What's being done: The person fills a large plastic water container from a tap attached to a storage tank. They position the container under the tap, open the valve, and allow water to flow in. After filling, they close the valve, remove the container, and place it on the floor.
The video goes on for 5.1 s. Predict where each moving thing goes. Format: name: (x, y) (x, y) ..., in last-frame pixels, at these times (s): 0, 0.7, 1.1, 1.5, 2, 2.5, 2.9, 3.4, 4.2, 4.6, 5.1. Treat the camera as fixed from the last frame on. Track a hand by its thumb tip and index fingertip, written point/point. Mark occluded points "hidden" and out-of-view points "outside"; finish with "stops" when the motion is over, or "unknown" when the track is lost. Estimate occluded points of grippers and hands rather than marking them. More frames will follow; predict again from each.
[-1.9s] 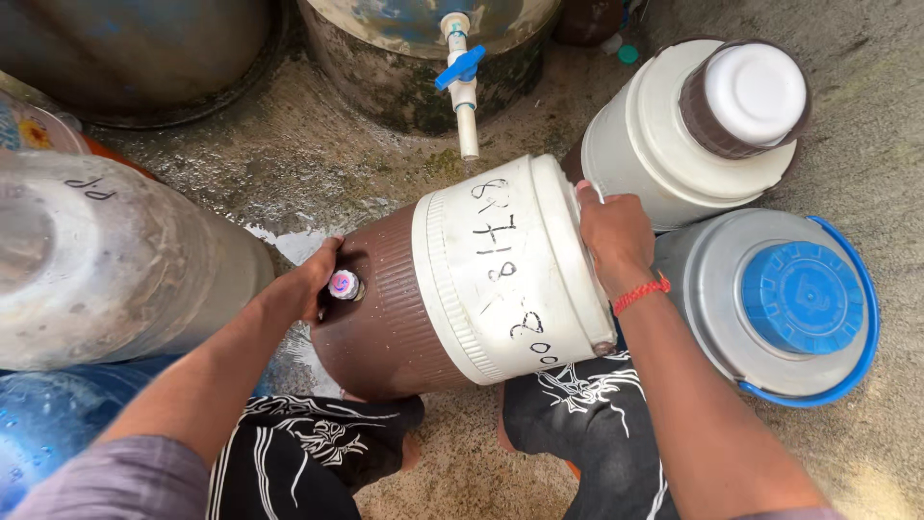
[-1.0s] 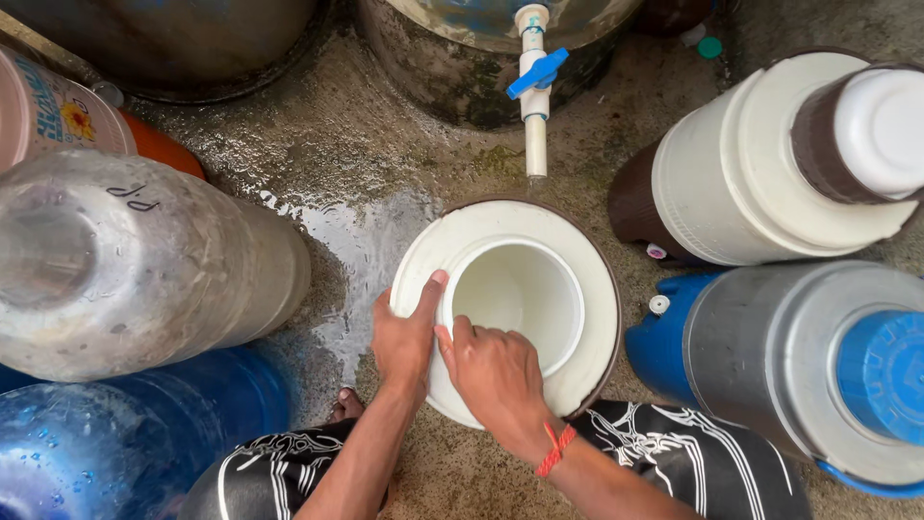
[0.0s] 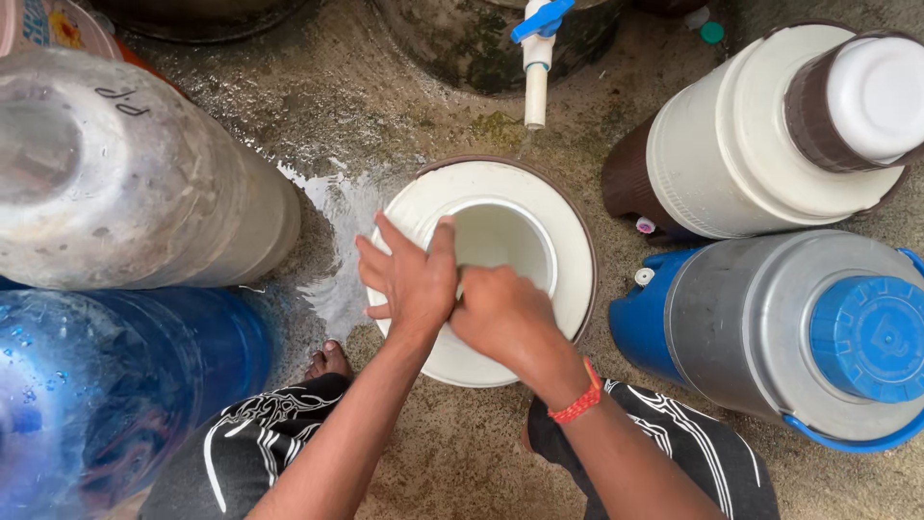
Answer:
white and brown insulated water jug without lid: (482, 272) (493, 277) (489, 281) (489, 282) (485, 281) (498, 284) (491, 285) (488, 289) (493, 285) stops
blue tap valve handle: (543, 19) (555, 35) (556, 27) (566, 24) (556, 17) (556, 17) (556, 17) (557, 21) (570, 22) (576, 28) (576, 28)
left hand: (450, 230)/(382, 229) (538, 280)/(486, 210) (536, 280)/(486, 212) (537, 281)/(488, 215) (491, 236)/(441, 210) (457, 271)/(422, 218) (486, 247)/(427, 232) (492, 248)/(417, 224) (491, 258)/(423, 219) (497, 254)/(419, 221) (498, 254)/(418, 225)
right hand: (464, 298)/(469, 286) (515, 41)/(547, 49) (527, 20)/(545, 28) (555, 1)/(566, 8) (505, 82)/(501, 53) (604, 145)/(590, 151) (591, 117)/(563, 121) (589, 28)/(608, 52) (533, 27)/outside (558, 140)/(555, 148) (611, 56)/(594, 81)

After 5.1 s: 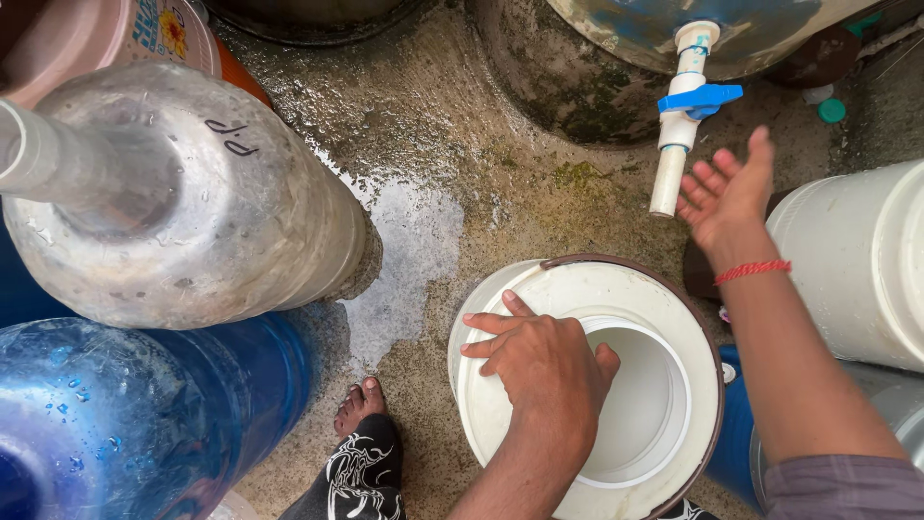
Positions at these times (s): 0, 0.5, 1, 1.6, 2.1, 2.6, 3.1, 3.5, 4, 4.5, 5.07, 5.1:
white and brown insulated water jug without lid: (585, 384) (584, 386) (581, 379) (582, 381) (576, 383) (572, 371) (581, 378) (583, 381) (577, 367) (575, 353) (561, 344) (560, 342)
left hand: (593, 350)/(505, 297) (590, 350)/(506, 291) (588, 358)/(513, 321) (618, 355)/(522, 337) (601, 312)/(512, 270) (577, 311)/(594, 265) (558, 327)/(592, 293) (569, 310)/(584, 300) (551, 257)/(569, 231) (631, 286)/(621, 231) (595, 274)/(582, 227) (586, 270)/(574, 225)
right hand: (740, 138)/(708, 157) (648, 115)/(704, 101) (647, 101)/(681, 112) (635, 198)/(626, 206) (661, 208)/(670, 217) (626, 353)/(654, 310) (649, 198)/(625, 207) (625, 199)/(633, 200) (604, 259)/(592, 255) (648, 286)/(629, 246) (527, 441)/(594, 418) (540, 432)/(603, 407)

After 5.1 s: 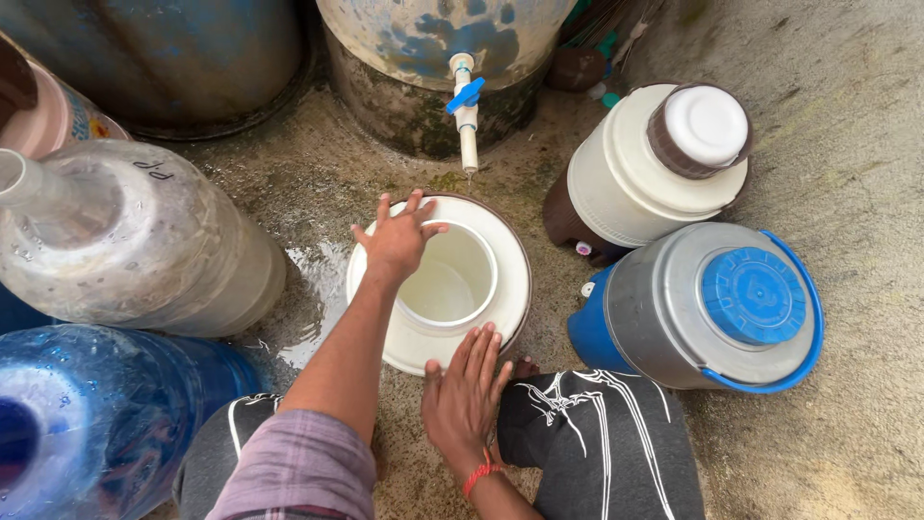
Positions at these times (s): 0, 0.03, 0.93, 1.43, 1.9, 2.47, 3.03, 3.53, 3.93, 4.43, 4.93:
white and brown insulated water jug without lid: (439, 285) (438, 284) (426, 244) (424, 243) (429, 244) (429, 245) (442, 263) (384, 274) (393, 284) (394, 281) (404, 274)
left hand: (446, 228)/(433, 202) (440, 227)/(427, 202) (384, 215)/(369, 196) (385, 226)/(376, 202) (385, 215)/(377, 199) (386, 224)/(377, 204) (401, 255)/(402, 213) (357, 283)/(324, 257) (345, 270)/(343, 279) (349, 271)/(348, 280) (374, 257)/(354, 228)
right hand: (432, 362)/(478, 332) (439, 352)/(483, 322) (466, 294)/(489, 262) (492, 210)/(506, 185) (442, 307)/(479, 285) (446, 175)/(458, 158) (472, 282)/(523, 236) (449, 238)/(451, 231) (487, 199)/(482, 200) (488, 186)/(492, 189) (440, 274)/(470, 236)

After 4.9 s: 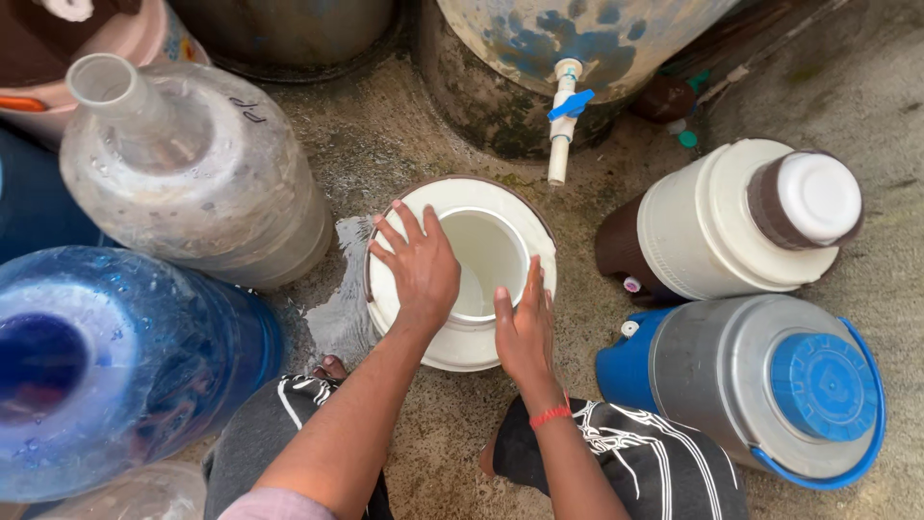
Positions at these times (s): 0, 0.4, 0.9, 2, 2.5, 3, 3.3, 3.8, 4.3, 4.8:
white and brown insulated water jug without lid: (462, 274) (466, 277) (466, 277) (465, 284) (461, 277) (456, 271) (454, 270) (454, 263) (458, 260) (439, 255)
left hand: (436, 250)/(423, 216) (435, 255)/(428, 232) (434, 253)/(432, 220) (454, 249)/(429, 247) (499, 259)/(485, 230) (452, 309)/(384, 271) (469, 324)/(407, 292) (450, 324)/(370, 216) (445, 313)/(389, 212) (459, 236)/(405, 175)
right hand: (501, 284)/(537, 251) (523, 189)/(524, 175) (507, 329)/(528, 297) (551, 191)/(557, 195) (549, 212)/(550, 222) (500, 293)/(536, 256) (481, 315)/(524, 287) (485, 328)/(548, 237) (494, 294)/(509, 268) (487, 264)/(501, 255)

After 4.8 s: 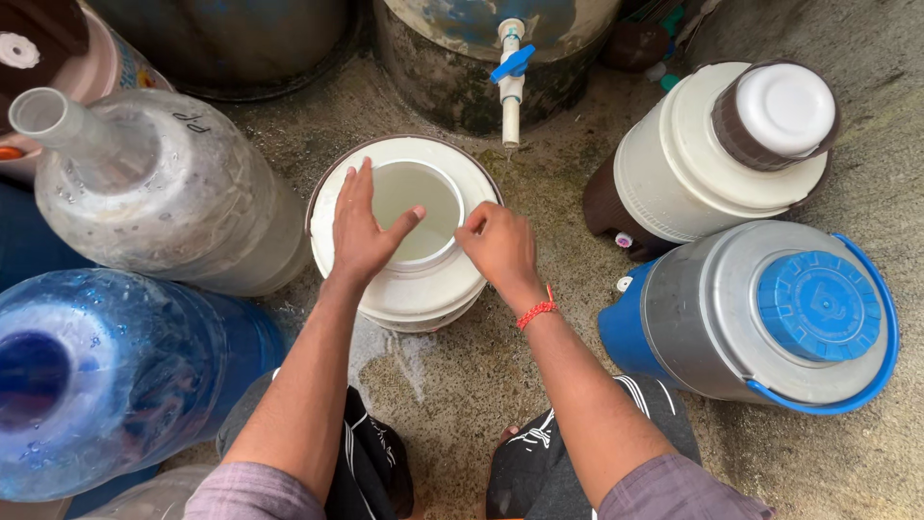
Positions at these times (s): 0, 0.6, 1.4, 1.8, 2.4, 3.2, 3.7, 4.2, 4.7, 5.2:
left hand: (419, 211)/(362, 161) (415, 216)/(375, 170) (404, 214)/(376, 182) (384, 208)/(372, 188) (390, 210)/(378, 180) (374, 202)/(351, 187) (514, 385)/(501, 376) (435, 292)/(397, 304) (389, 281)/(357, 288) (423, 228)/(423, 227)
right hand: (454, 235)/(469, 225) (535, 183)/(520, 187) (533, 163)/(542, 171) (347, 197)/(340, 172) (446, 231)/(471, 199) (443, 237)/(480, 193) (462, 234)/(482, 201) (526, 179)/(519, 180) (530, 161)/(533, 165) (474, 221)/(476, 227)

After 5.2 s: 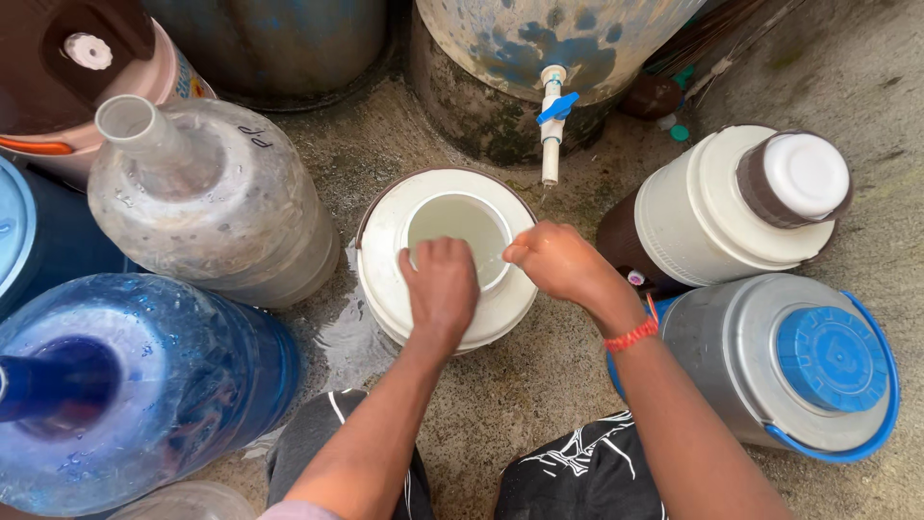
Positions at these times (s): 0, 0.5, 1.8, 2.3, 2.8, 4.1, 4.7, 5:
white and brown insulated water jug without lid: (446, 261) (448, 260) (451, 260) (451, 260) (451, 260) (519, 310) (529, 291) (525, 293)
left hand: (462, 258)/(460, 256) (476, 243)/(474, 250) (565, 339)/(554, 352) (547, 401)/(525, 396) (543, 419)/(529, 405) (499, 239)/(493, 259) (482, 236)/(486, 250) (482, 236)/(485, 251)
right hand: (514, 256)/(512, 262) (585, 227)/(572, 231) (593, 229)/(588, 230) (526, 197)/(522, 199) (559, 221)/(558, 221) (533, 227)/(539, 243) (542, 213)/(549, 217) (540, 215)/(547, 217)

